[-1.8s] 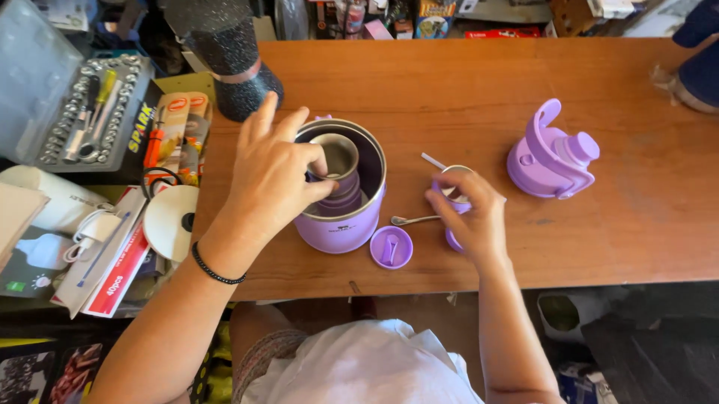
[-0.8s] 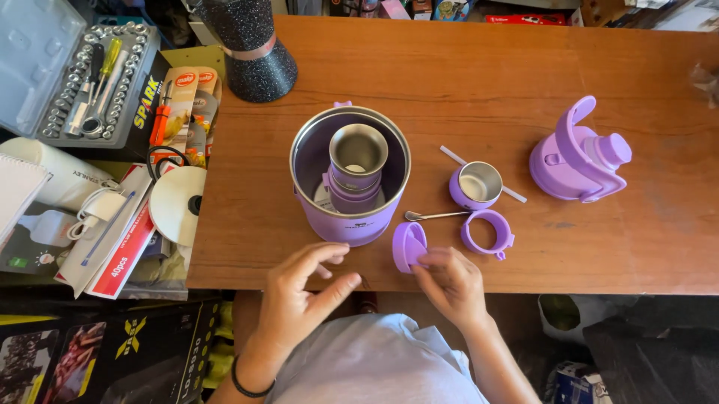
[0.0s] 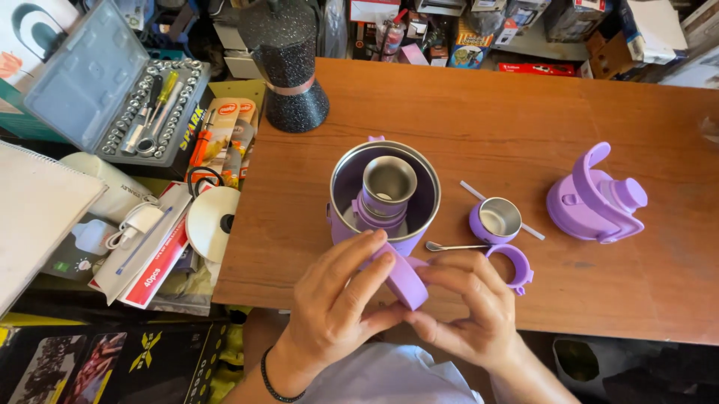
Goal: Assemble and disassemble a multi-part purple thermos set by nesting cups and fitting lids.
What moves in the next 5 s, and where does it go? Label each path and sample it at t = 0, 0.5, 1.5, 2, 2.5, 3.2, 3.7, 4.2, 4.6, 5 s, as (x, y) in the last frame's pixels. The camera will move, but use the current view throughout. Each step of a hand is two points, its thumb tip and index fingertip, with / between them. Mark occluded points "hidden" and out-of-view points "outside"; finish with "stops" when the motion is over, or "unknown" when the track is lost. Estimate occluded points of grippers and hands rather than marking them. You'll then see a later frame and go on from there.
small round purple lid: (400, 276) (374, 203) (346, 212) (348, 209) (347, 186) (356, 184) stops
purple plastic ring collar: (509, 267) (509, 267) (509, 267) (509, 267) (509, 267) (497, 268) (478, 284) (405, 281) (370, 217) (359, 227)
left hand: (414, 307)/(387, 258) (392, 252)/(331, 181) (328, 269)/(277, 223) (330, 269)/(288, 228) (330, 272)/(293, 233) (332, 292)/(316, 265) (371, 308)/(357, 286) (375, 301)/(372, 264) (349, 225)/(359, 198) (335, 218)/(331, 223)
right hand: (407, 317)/(425, 270) (385, 225)/(389, 192) (365, 212)/(350, 201) (366, 206)/(351, 189) (359, 197)/(370, 176) (490, 279)/(499, 269) (500, 302)/(494, 305) (460, 307)/(447, 264) (506, 278)/(501, 245) (499, 269)/(500, 238)

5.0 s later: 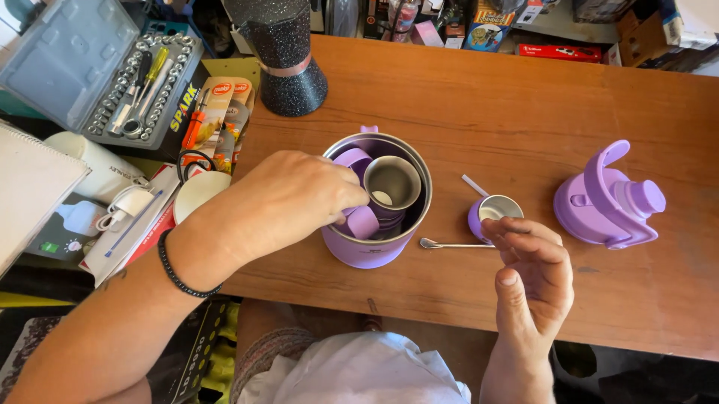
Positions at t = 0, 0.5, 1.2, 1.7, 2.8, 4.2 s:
purple plastic ring collar: (361, 221) (359, 227) (358, 235) hidden hidden hidden
small rounded purple cup: (495, 215) (495, 215) (489, 223) (450, 226) (360, 203) (364, 212)
left hand: (336, 209)/(331, 215) (339, 200)/(336, 210) (318, 249)/(332, 236) (382, 294)/(382, 237) (355, 240)/(382, 176) (371, 230)/(379, 193)
right hand: (509, 275)/(513, 241) (526, 272)/(540, 245) (480, 243)/(484, 236) (498, 251)/(485, 238) (464, 225)/(481, 210) (472, 224)/(487, 212)

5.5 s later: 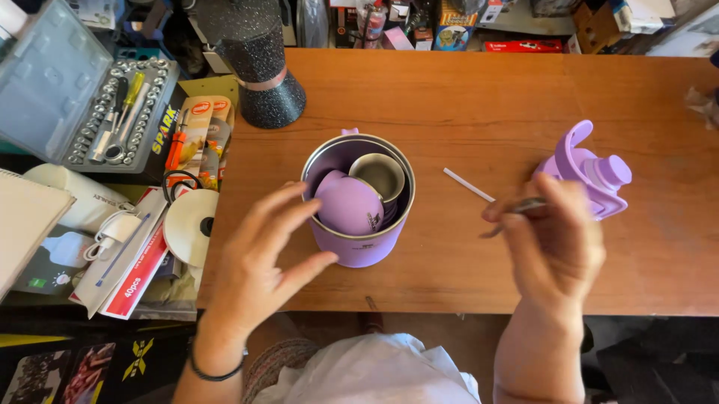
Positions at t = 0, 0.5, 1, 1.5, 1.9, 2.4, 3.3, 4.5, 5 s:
large purple thermos body: (357, 206) (346, 207) (329, 215) (327, 216) (330, 216) (344, 218) (355, 223) stops
metal spoon straw: (513, 215) (435, 176) (373, 188) hidden hidden hidden hidden hidden hidden
translucent plastic straw: (476, 191) (476, 191) (476, 191) (476, 191) (476, 191) (476, 191) (478, 177) (330, 208) (317, 202)
left hand: (330, 252)/(315, 204) (366, 254)/(348, 247) (327, 265)/(318, 254) (302, 258)/(297, 250) (303, 257)/(295, 248) (323, 264)/(307, 242) (293, 268)/(261, 236) (275, 264)/(247, 238) (321, 270)/(283, 206)
right hand: (506, 217)/(536, 186) (448, 173)/(495, 138) (392, 185)/(383, 180) (381, 200)/(374, 187) (382, 204)/(376, 192) (386, 279)/(394, 235) (505, 218)/(510, 216) (326, 208)/(327, 181) (367, 201)/(356, 179)

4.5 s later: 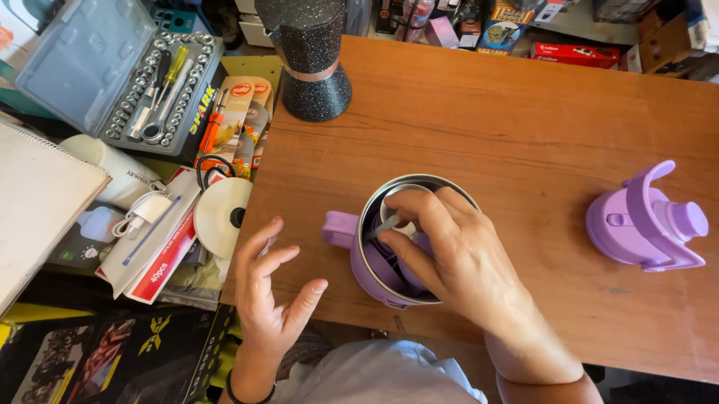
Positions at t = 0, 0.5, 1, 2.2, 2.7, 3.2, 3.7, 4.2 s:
large purple thermos body: (408, 247) (408, 247) (405, 243) (415, 260) (407, 270) (407, 273) (406, 279) (403, 292)
translucent plastic straw: (385, 227) (370, 217) (370, 217) (370, 217) hidden hidden hidden hidden
purple thermos lid with handle: (641, 226) (641, 226) (641, 226) (641, 208) (434, 212) (433, 224) (433, 229) (432, 241)
left hand: (321, 280)/(295, 249) (372, 296)/(338, 222) (376, 294)/(346, 207) (359, 300)/(326, 231) (399, 279)/(365, 200) (401, 277)/(367, 201) (400, 287)/(367, 200) (401, 299)/(370, 194)
right hand: (387, 232)/(395, 204) (435, 232)/(425, 205) (534, 238)/(571, 192) (618, 252)/(648, 269) (459, 264)/(500, 241) (464, 276)/(509, 249) (457, 286)/(494, 244) (486, 326)/(450, 213)

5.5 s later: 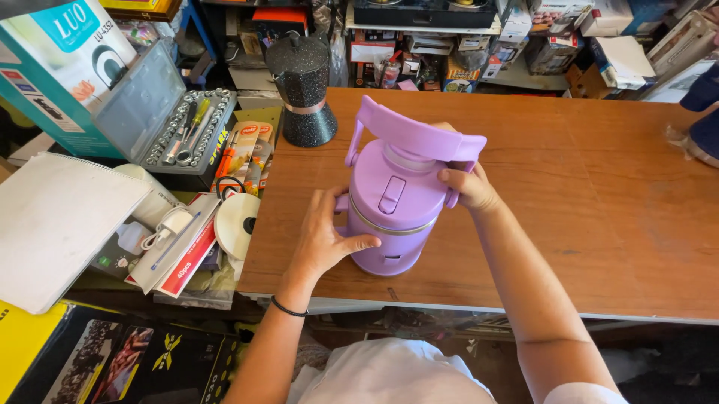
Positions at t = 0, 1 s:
left hand: (380, 244)/(348, 187) (338, 205)/(344, 193)
right hand: (432, 169)/(420, 143) (430, 191)/(423, 143)

